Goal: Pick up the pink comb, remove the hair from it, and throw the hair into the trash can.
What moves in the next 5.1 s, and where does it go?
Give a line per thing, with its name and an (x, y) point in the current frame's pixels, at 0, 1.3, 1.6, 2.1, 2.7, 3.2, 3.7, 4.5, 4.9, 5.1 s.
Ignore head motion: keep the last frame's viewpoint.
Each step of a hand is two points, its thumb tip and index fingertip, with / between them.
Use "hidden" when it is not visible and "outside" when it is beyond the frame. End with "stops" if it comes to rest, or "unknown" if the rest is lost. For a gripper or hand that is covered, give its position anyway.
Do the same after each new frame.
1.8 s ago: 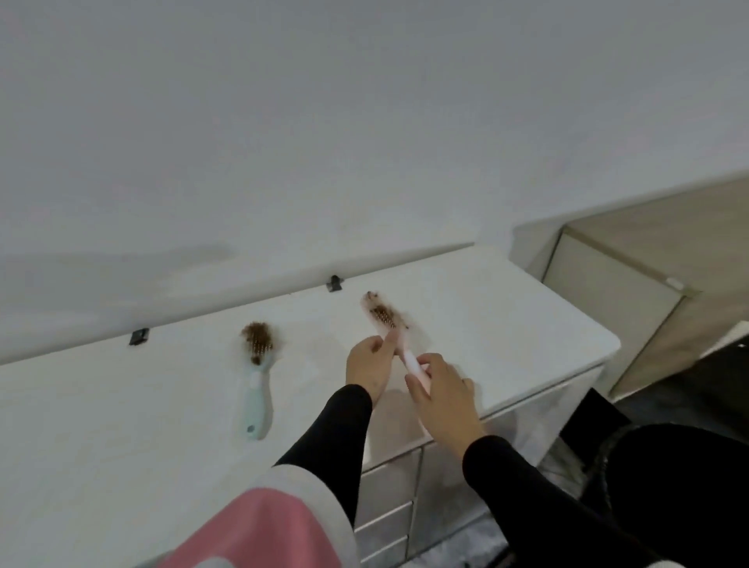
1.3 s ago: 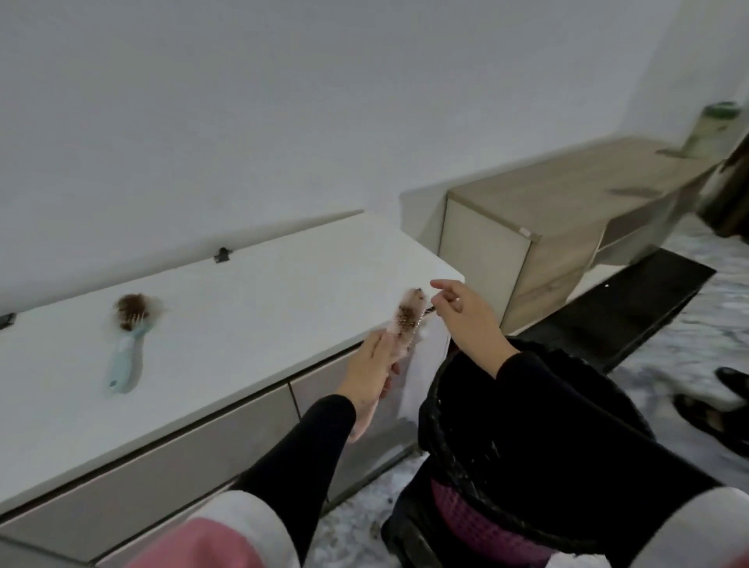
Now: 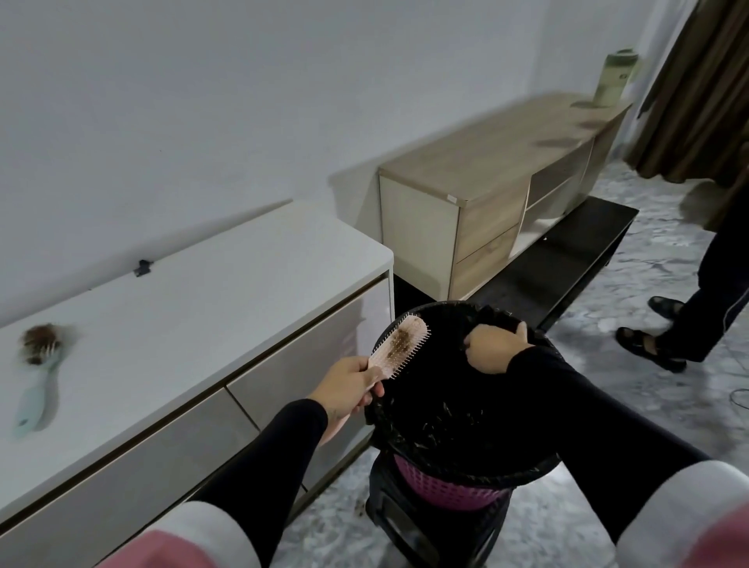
pink hairbrush: (378, 368) (383, 360) (389, 363) (383, 338) (397, 315) (402, 317) (395, 308) (423, 315) (412, 319) (410, 320)
left hand: (378, 369)/(382, 379) (382, 359)/(390, 369) (393, 360)/(398, 370) (385, 336)/(394, 344) (402, 309)/(412, 314) (406, 314)/(418, 313) (395, 306)/(407, 300) (424, 314)/(439, 314) (413, 317)/(426, 315) (411, 317)/(421, 315)
right hand: (470, 345)/(464, 351) (437, 308)/(452, 340) (468, 263)/(461, 280) (486, 306)/(497, 324) (475, 349)/(478, 334) (452, 288)/(449, 295) (498, 291)/(497, 296) (456, 272)/(450, 260) (488, 245)/(477, 244) (505, 243)/(503, 242)

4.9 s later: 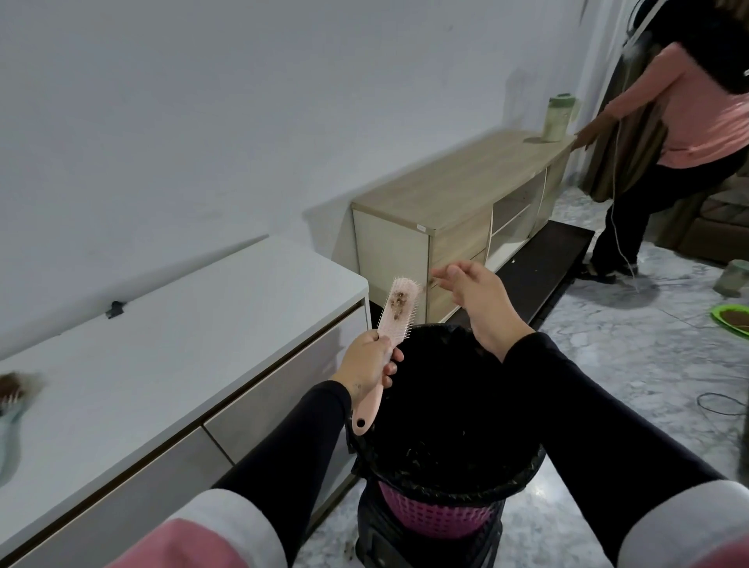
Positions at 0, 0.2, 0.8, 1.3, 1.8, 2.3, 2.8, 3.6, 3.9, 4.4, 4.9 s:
pink hairbrush: (386, 342) (384, 343) (379, 328) (398, 338) (405, 343) (388, 344) (372, 332) (404, 331) (402, 332) (405, 333) (382, 323)
left hand: (387, 340)/(399, 337) (385, 340)/(395, 337) (382, 324)/(392, 319) (399, 336)/(411, 333) (405, 340)/(417, 341) (391, 339)/(400, 339) (372, 326)/(380, 324) (406, 324)/(414, 324) (405, 325)/(414, 328) (405, 327)/(417, 327) (385, 314)/(389, 311)
right hand: (450, 268)/(440, 268) (465, 265)/(463, 265) (456, 344)/(447, 354) (426, 288)/(424, 273) (440, 280)/(429, 278) (465, 256)/(455, 260) (483, 276)/(474, 277) (422, 297)/(424, 294) (421, 300)/(421, 299) (430, 296)/(423, 298) (459, 302)/(457, 305)

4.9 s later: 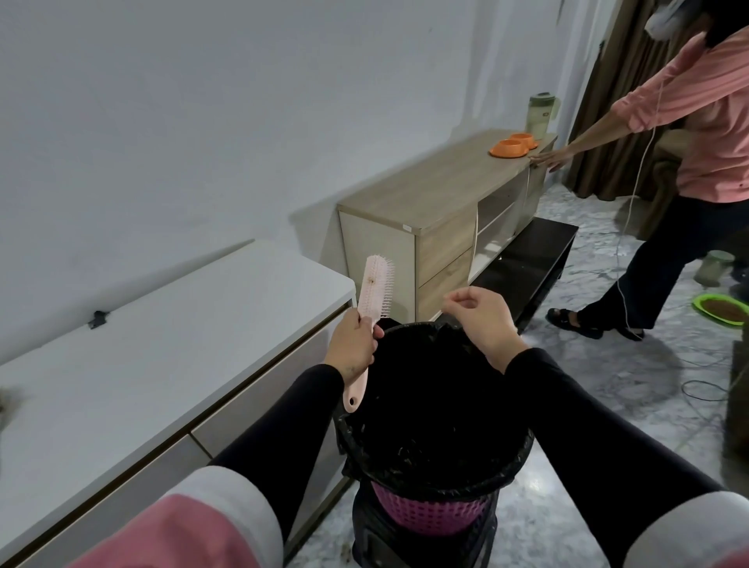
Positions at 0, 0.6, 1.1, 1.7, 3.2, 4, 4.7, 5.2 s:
pink hairbrush: (367, 323) (386, 322) (387, 324) (373, 312) (406, 334) (390, 301) (385, 302) (357, 305)
left hand: (369, 314)/(374, 311) (389, 317)/(396, 322) (390, 318)/(398, 318) (375, 304)/(380, 306) (410, 329)/(415, 334) (387, 294)/(392, 304) (386, 296)/(395, 301) (353, 297)/(359, 294)
right hand: (442, 299)/(440, 302) (443, 286)/(434, 272) (437, 293)/(433, 310) (467, 320)/(463, 343) (430, 284)/(423, 294) (464, 341)/(451, 339) (408, 345)/(405, 349) (452, 307)/(447, 324)

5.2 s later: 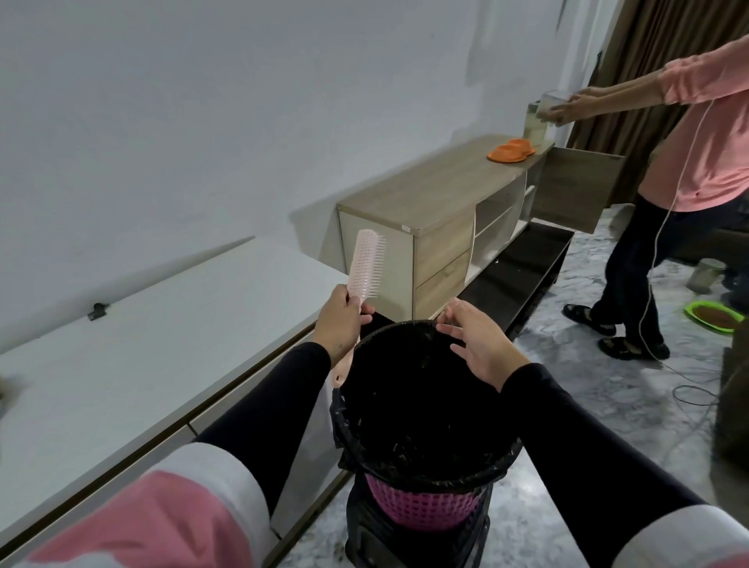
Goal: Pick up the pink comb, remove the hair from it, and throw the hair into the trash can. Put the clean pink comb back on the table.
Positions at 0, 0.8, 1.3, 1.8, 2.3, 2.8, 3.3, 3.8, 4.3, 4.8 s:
pink hairbrush: (357, 299) (362, 288) (365, 292) (344, 304) (211, 329) (115, 346) (108, 353) stops
mint green hairbrush: hidden hidden hidden outside outside outside outside outside outside (36, 414)
left hand: (353, 291)/(359, 289) (361, 283)/(371, 284) (366, 286)/(377, 289) (341, 301)/(351, 299) (162, 350)/(160, 341) (77, 393)/(67, 375) (75, 390)/(64, 372) outside outside outside/(17, 426)
right hand: (449, 303)/(444, 319) (459, 357)/(454, 328) (451, 341)/(447, 349) (363, 340)/(341, 357) (219, 350)/(226, 354) (115, 357)/(129, 352) (107, 366)/(125, 351) (47, 384)/(45, 377) outside/(9, 433) (27, 421)/(59, 419)

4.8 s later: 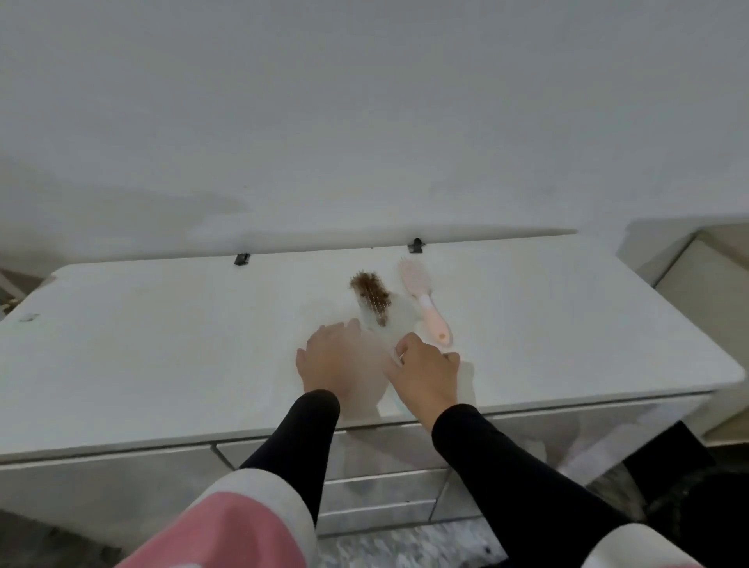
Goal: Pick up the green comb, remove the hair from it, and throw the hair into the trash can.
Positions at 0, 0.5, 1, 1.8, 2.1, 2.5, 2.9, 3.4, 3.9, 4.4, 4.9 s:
mint green hairbrush: (387, 340) (586, 432) outside outside outside outside outside outside outside outside outside
left hand: (356, 321)/(358, 330) (584, 401)/(573, 422) outside outside outside outside outside outside outside outside outside
right hand: (383, 344)/(397, 353) (602, 451)/(602, 466) outside outside outside outside outside outside outside outside outside

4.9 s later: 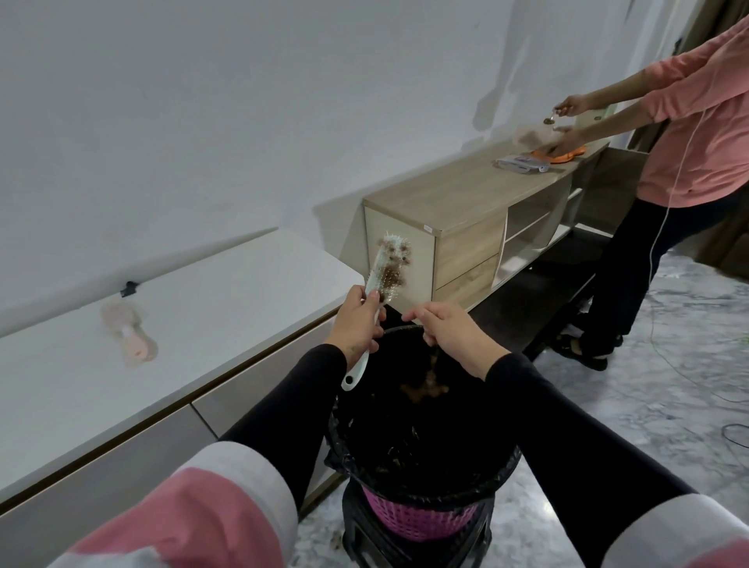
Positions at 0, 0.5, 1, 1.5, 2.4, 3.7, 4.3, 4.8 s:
mint green hairbrush: (372, 307) (371, 304) (379, 318) (367, 318) (389, 315) (372, 309) (376, 312) (370, 307)
left hand: (375, 289)/(378, 301) (375, 288)/(378, 301) (384, 306)/(387, 315) (372, 303)/(375, 312) (391, 314)/(395, 324) (374, 306)/(380, 303) (374, 324)/(389, 303) (368, 315)/(384, 296)
right hand: (421, 307)/(403, 318) (448, 343)/(431, 332) (426, 266)/(422, 269) (455, 246)/(451, 239) (416, 248)/(412, 251) (449, 302)/(434, 279) (428, 236)/(418, 241) (446, 317)/(447, 324)

